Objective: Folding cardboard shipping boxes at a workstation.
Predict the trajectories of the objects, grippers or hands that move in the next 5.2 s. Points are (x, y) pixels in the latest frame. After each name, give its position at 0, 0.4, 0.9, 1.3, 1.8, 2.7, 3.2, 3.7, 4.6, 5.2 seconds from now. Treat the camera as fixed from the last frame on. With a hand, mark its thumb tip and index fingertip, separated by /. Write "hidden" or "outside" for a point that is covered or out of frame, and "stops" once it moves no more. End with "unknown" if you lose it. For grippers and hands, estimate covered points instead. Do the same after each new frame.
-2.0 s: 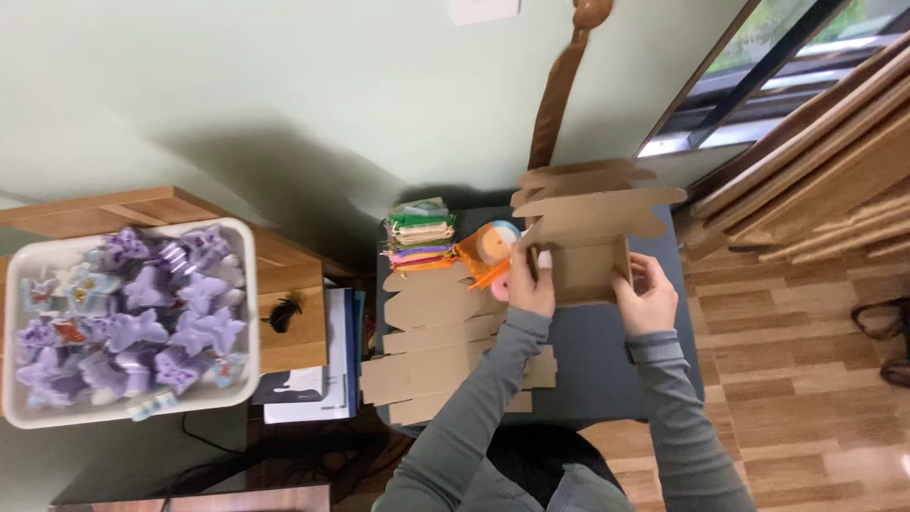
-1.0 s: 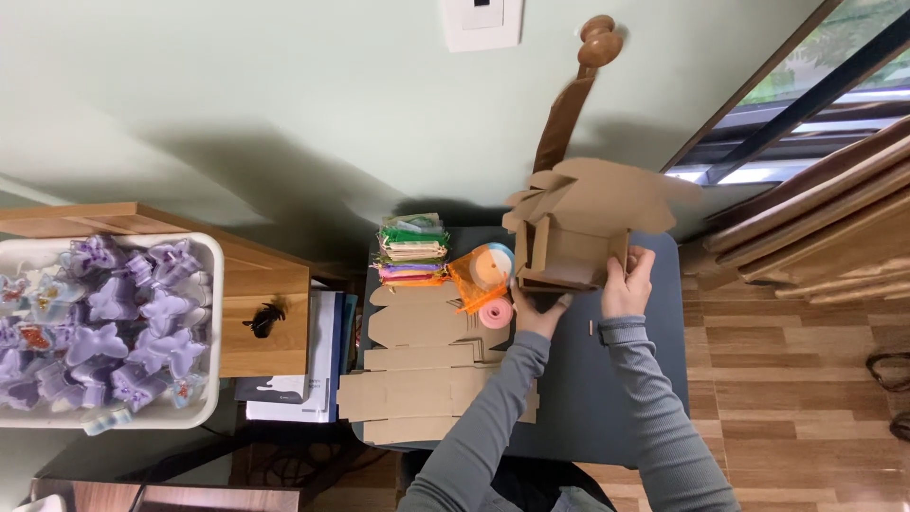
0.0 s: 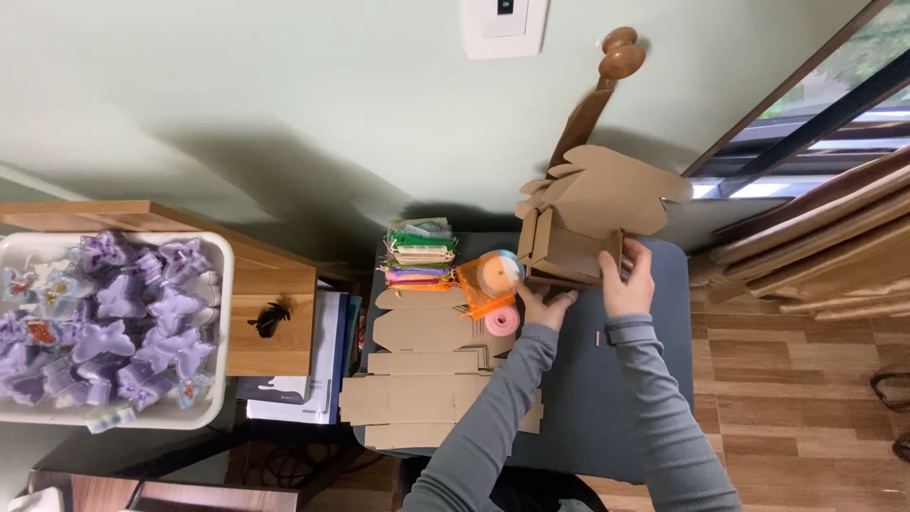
folded brown cardboard box with open lid: (594, 230) (579, 217) stops
brown die-cut cardboard box blank: (434, 381) (434, 381) (434, 374) (415, 381) (396, 388) (396, 369) (404, 354) (397, 355) (374, 351) (407, 358)
left hand: (571, 295)/(517, 276) (539, 332)/(524, 301) (390, 376)/(343, 360) (380, 379)/(347, 357) (354, 385)/(340, 357) (363, 363)/(362, 342) (381, 360)/(383, 342) (385, 363)/(380, 353) (386, 371)/(392, 358) (394, 373)/(396, 360)
right hand: (605, 254)/(626, 241) (606, 290)/(627, 276) (504, 377)/(517, 358) (490, 377)/(509, 364) (508, 374)/(523, 361) (508, 378)/(514, 357) (507, 365)/(518, 354) (483, 371)/(491, 365) (498, 361)/(485, 335) (470, 354)/(474, 342)

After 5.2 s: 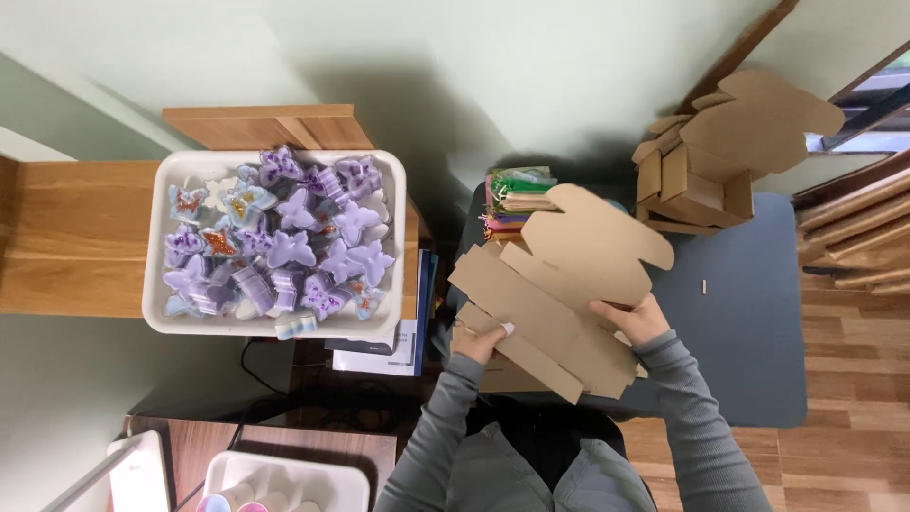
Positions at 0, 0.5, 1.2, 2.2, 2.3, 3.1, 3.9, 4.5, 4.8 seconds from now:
brown die-cut cardboard box blank: (560, 302) (562, 300) (554, 293) (567, 309) (565, 312) (571, 311) (560, 315) (564, 318) (567, 322)
left hand: (508, 329)/(503, 317) (515, 323)/(504, 314) (522, 333)/(500, 320) (539, 303)/(502, 280) (539, 303)/(502, 285) (515, 305)/(521, 295) (532, 302)/(521, 280) (534, 294)/(533, 284) (535, 293)/(537, 294)
right hand: (594, 306)/(593, 296) (598, 304)/(604, 296) (611, 278)/(604, 267) (619, 317)/(613, 306) (617, 318)/(613, 307) (625, 320)/(620, 307) (616, 309)/(602, 295) (604, 302)/(601, 288) (608, 304)/(604, 297)

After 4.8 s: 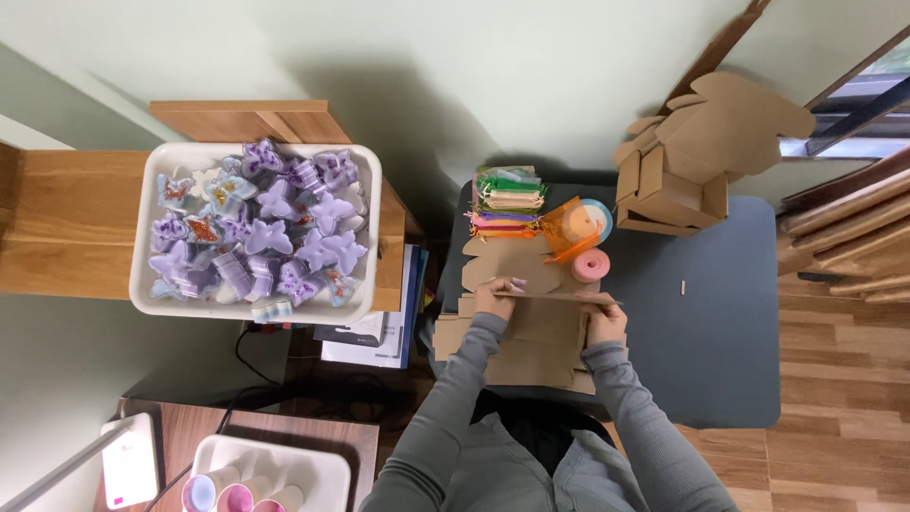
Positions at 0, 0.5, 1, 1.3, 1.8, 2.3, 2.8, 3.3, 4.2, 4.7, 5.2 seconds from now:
brown die-cut cardboard box blank: (546, 321) (545, 323) (554, 302) (556, 303) (553, 304) (551, 304) (552, 302) (545, 290) (539, 294) stops
left hand: (516, 292)/(518, 292) (502, 329)/(478, 296) (506, 334)/(492, 324) (513, 335)/(505, 321) (506, 319)/(502, 312) (507, 321)/(507, 304) (538, 352)/(527, 339) (525, 338)/(521, 328) (519, 335)/(514, 326) (520, 334)/(513, 326) (513, 337)/(508, 328)
right hand: (586, 304)/(583, 297) (595, 300)/(597, 288) (608, 290)/(611, 277) (606, 295)/(609, 285) (598, 300)/(598, 290) (588, 305)/(590, 300) (593, 296)/(590, 290) (633, 279)/(609, 261) (581, 335)/(596, 279) (569, 338)/(619, 272) (585, 343)/(579, 330)

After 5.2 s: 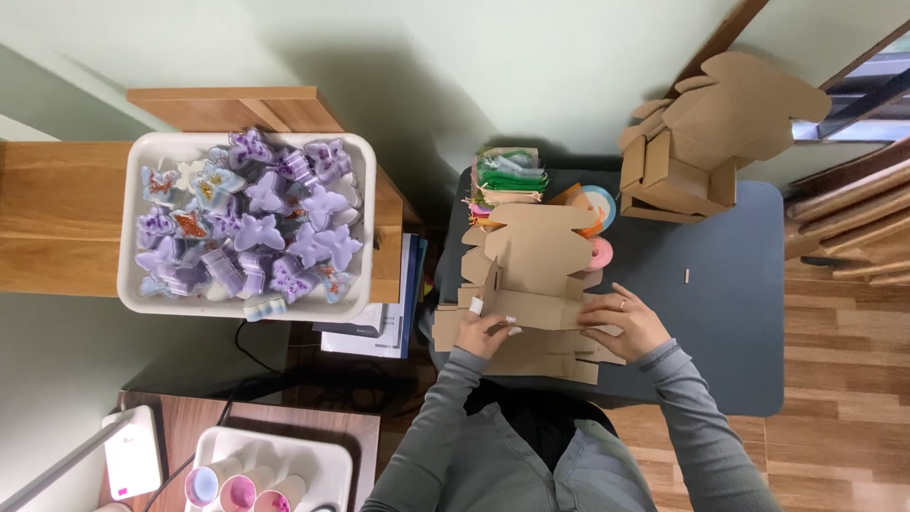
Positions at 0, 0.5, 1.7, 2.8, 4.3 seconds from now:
left hand: (514, 328)/(509, 319) (518, 329)/(511, 318) (516, 340)/(511, 327) (526, 344)/(498, 301) (516, 318)/(510, 283)
right hand: (588, 334)/(582, 321) (583, 334)/(569, 325) (577, 333)/(606, 306) (568, 324)/(576, 280) (555, 306)/(580, 280)

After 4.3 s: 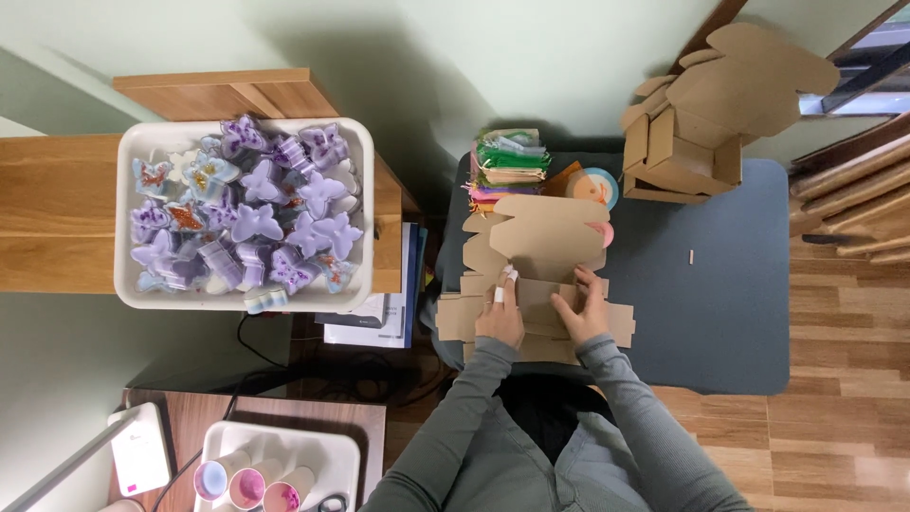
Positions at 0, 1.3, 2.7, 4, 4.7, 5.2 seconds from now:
left hand: (515, 310)/(508, 275) (506, 290)/(495, 274) (504, 296)/(496, 274) (511, 292)/(498, 264) (513, 286)/(500, 265) (524, 277)/(496, 249)
right hand: (554, 297)/(579, 270) (566, 282)/(598, 269) (558, 299)/(578, 276) (574, 281)/(588, 281) (578, 283)/(591, 278) (593, 267)/(593, 250)

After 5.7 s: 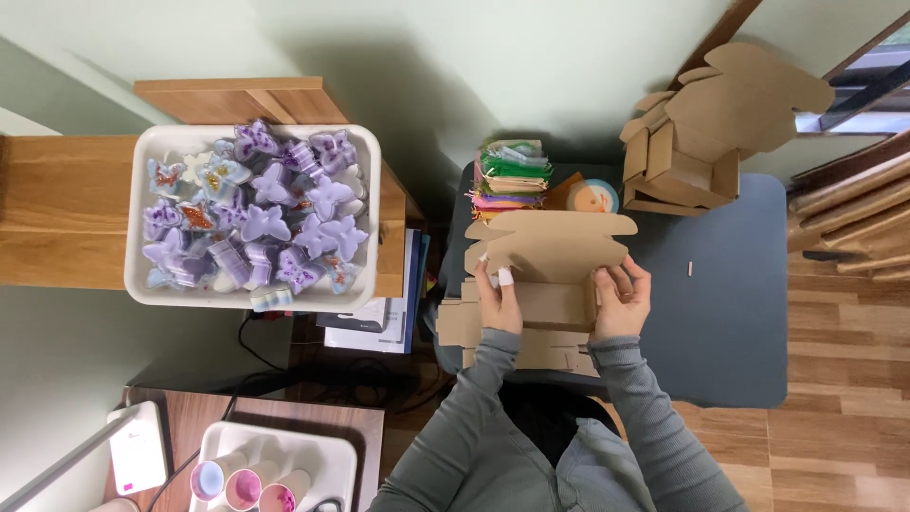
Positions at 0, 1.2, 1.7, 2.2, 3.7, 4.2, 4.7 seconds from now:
brown die-cut cardboard box blank: (552, 282) (549, 284) (561, 283) (565, 283) (551, 298) (590, 295) (693, 294)
left hand: (503, 270)/(486, 254) (504, 271)/(483, 253) (518, 272)/(516, 256) (526, 272)/(525, 253) (487, 269)/(504, 261) (550, 299)/(535, 257) (673, 290)/(671, 251)
right hand: (603, 274)/(622, 259) (611, 272)/(600, 280) (612, 270)/(611, 279) (609, 270)/(619, 250) (589, 300)/(600, 301) (687, 282)/(641, 271) (716, 303)/(722, 301)

